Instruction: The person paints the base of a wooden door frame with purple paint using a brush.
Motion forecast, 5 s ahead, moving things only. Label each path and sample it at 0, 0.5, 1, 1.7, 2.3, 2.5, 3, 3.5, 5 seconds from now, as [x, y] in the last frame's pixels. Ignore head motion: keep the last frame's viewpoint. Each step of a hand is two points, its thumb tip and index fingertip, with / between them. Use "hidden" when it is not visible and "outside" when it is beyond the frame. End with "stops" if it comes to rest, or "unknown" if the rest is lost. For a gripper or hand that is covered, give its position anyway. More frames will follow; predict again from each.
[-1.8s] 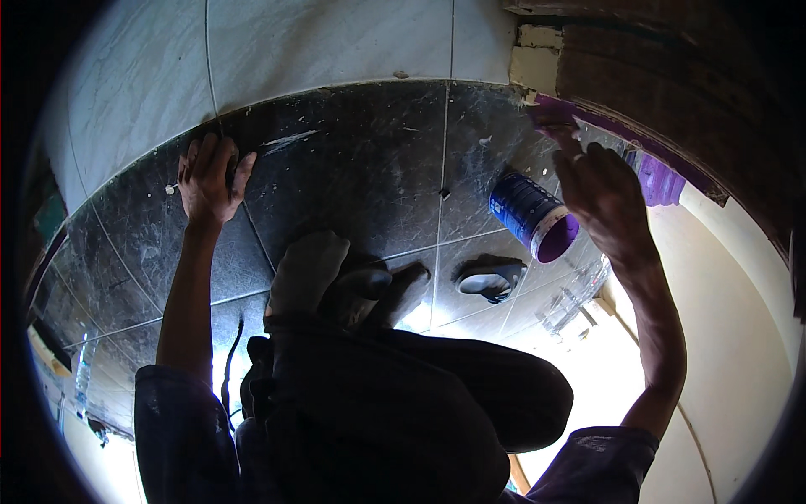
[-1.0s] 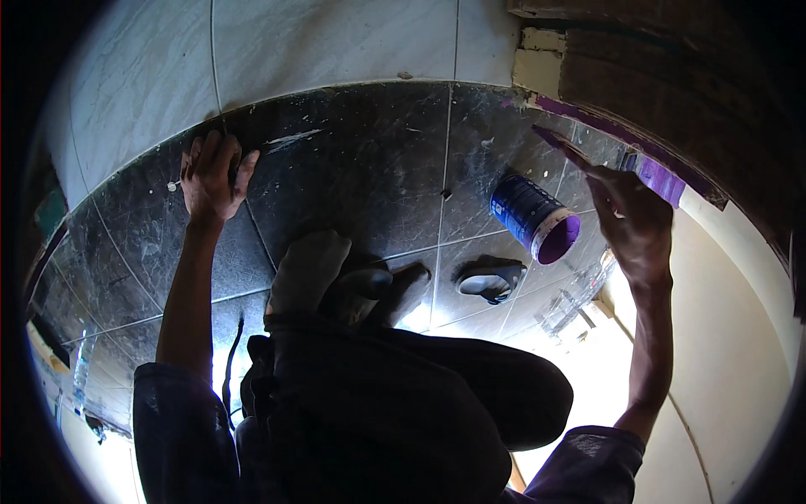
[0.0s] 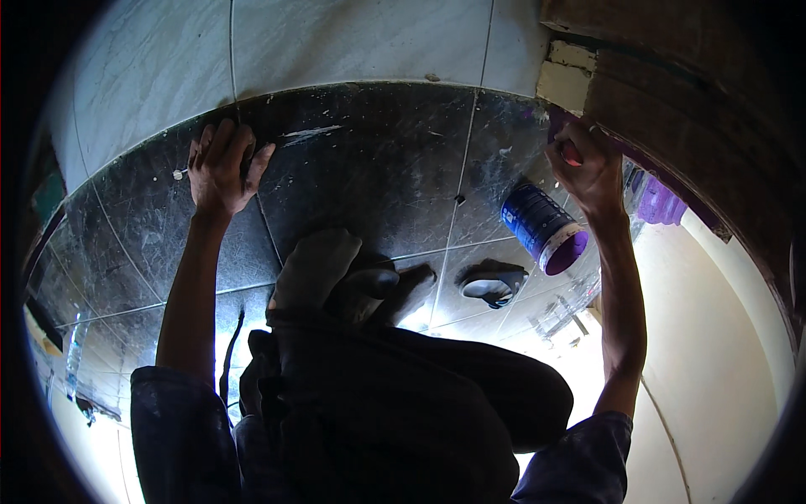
paintbrush with red handle and purple bristles: [564, 141] [563, 145] [567, 137] [564, 137] [563, 137] [570, 148] [571, 145] [588, 163] [609, 182]
right hand: [560, 140]/[564, 141] [560, 144]/[564, 147] [564, 139]/[570, 142] [558, 138]/[565, 142] [559, 137]/[566, 139] [566, 146]/[574, 148] [569, 145]/[575, 147] [587, 163]/[595, 163] [606, 179]/[613, 179]

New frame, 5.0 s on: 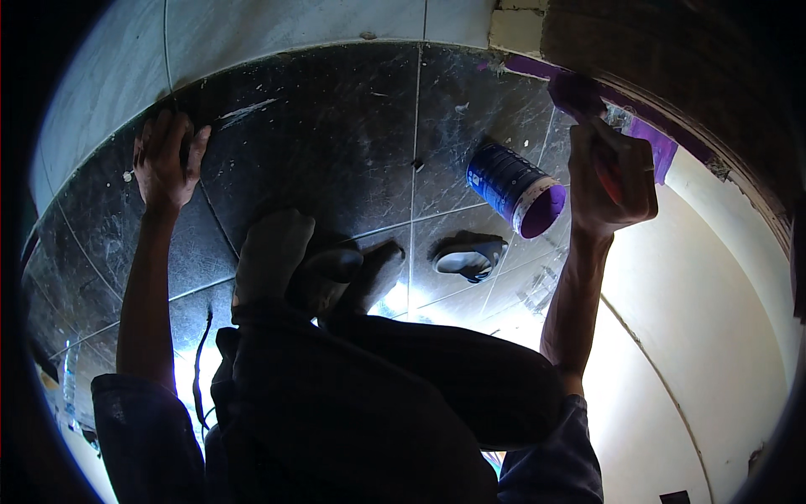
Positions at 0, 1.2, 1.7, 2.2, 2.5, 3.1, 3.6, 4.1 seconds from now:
paintbrush with red handle and purple bristles: [589, 122] [561, 113] [578, 118] [608, 134] [628, 141] [625, 142] [623, 146] [632, 146]
right hand: [585, 120]/[593, 117] [553, 112]/[562, 104] [567, 119]/[575, 112] [596, 137]/[611, 131] [619, 140]/[638, 136] [610, 141]/[629, 138] [610, 152]/[629, 145] [620, 151]/[635, 143]

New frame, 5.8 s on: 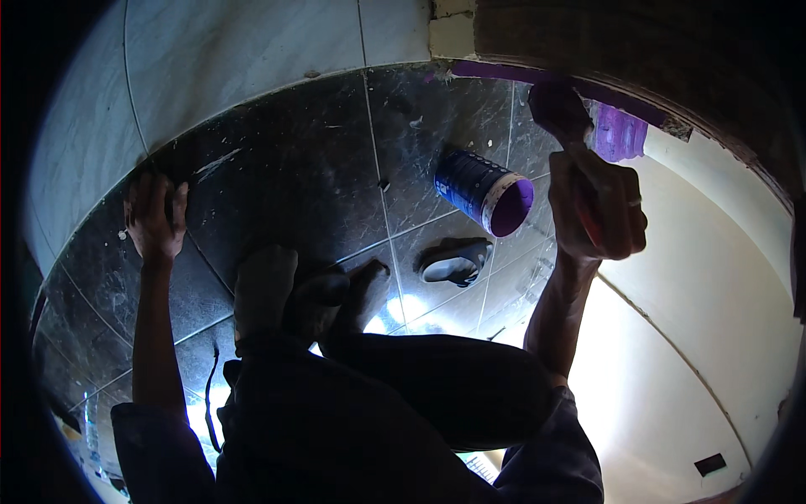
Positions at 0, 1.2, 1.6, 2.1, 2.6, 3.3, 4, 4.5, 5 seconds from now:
paintbrush with red handle and purple bristles: [572, 142] [551, 166] [524, 133] [534, 124] [577, 141] [559, 134] [597, 162] [558, 158] [564, 152]
right hand: [574, 149]/[587, 147] [541, 226]/[544, 223] [531, 171]/[527, 169] [539, 167]/[535, 165] [573, 192]/[570, 191] [561, 183]/[559, 185] [597, 226]/[594, 220] [553, 208]/[548, 204] [557, 204]/[558, 205]

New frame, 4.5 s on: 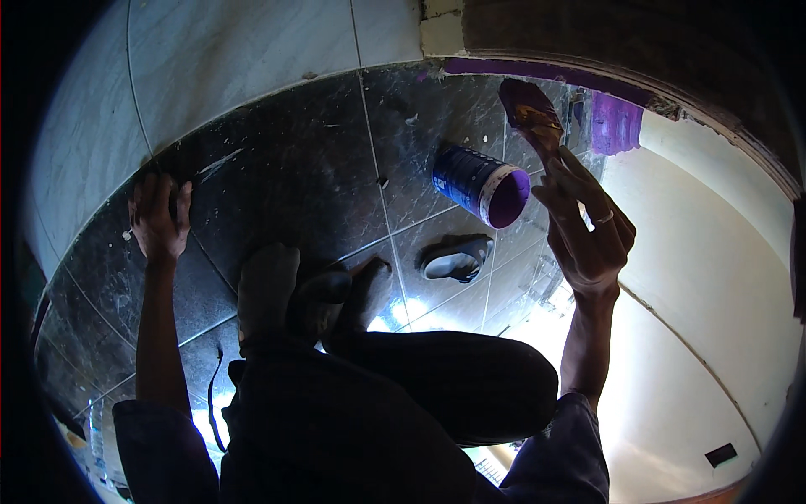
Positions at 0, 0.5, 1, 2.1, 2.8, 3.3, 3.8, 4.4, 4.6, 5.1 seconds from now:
paintbrush with red handle and purple bristles: [545, 141] [551, 134] [570, 124] [590, 204] [553, 221] [525, 210] [522, 221] [558, 162] [560, 139] [586, 137]
right hand: [545, 190]/[538, 186] [548, 185]/[549, 186] [568, 172]/[563, 165] [602, 226]/[613, 223] [577, 234]/[607, 224] [538, 223]/[549, 229] [532, 240]/[542, 253] [587, 180]/[602, 187] [588, 161]/[599, 174] [616, 170]/[618, 188]

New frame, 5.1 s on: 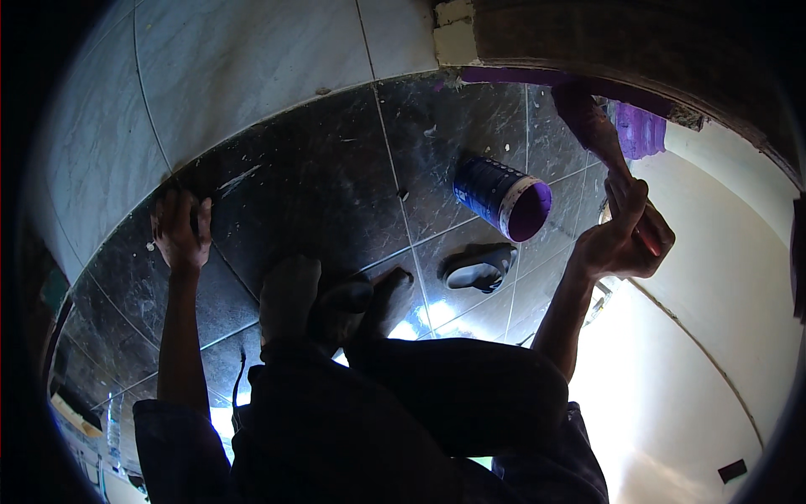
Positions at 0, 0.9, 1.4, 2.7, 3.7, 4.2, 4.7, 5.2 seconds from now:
paintbrush with red handle and purple bristles: [607, 149] [594, 152] [594, 146] [580, 177] [596, 150] [592, 146] [600, 142] [596, 140]
right hand: [639, 185]/[641, 203] [593, 172]/[616, 189] [593, 162]/[620, 179] [581, 207]/[608, 220] [607, 163]/[633, 184] [595, 159]/[619, 177] [605, 155]/[628, 177] [597, 152]/[621, 176]

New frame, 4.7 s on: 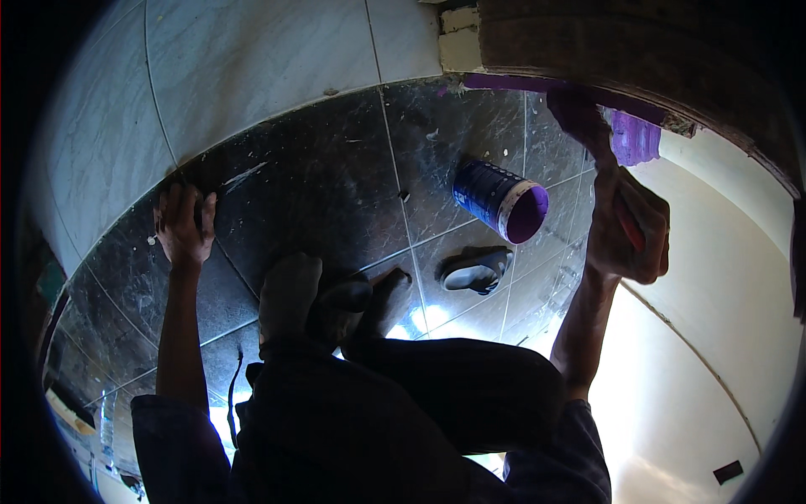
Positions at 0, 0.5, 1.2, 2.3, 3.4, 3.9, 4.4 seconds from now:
paintbrush with red handle and purple bristles: [600, 149] [596, 146] [589, 189] [513, 242] [563, 187] [588, 191] [577, 182]
left hand: [211, 193]/[196, 194] [211, 192]/[197, 194] [211, 192]/[195, 196] [431, 94]/[431, 54] [227, 204]/[211, 204] stops
right hand: [603, 161]/[624, 182] [596, 158]/[618, 180] [597, 210]/[624, 230] [522, 277]/[518, 262] [545, 214]/[557, 191] [561, 215]/[573, 190] [554, 200]/[559, 179]

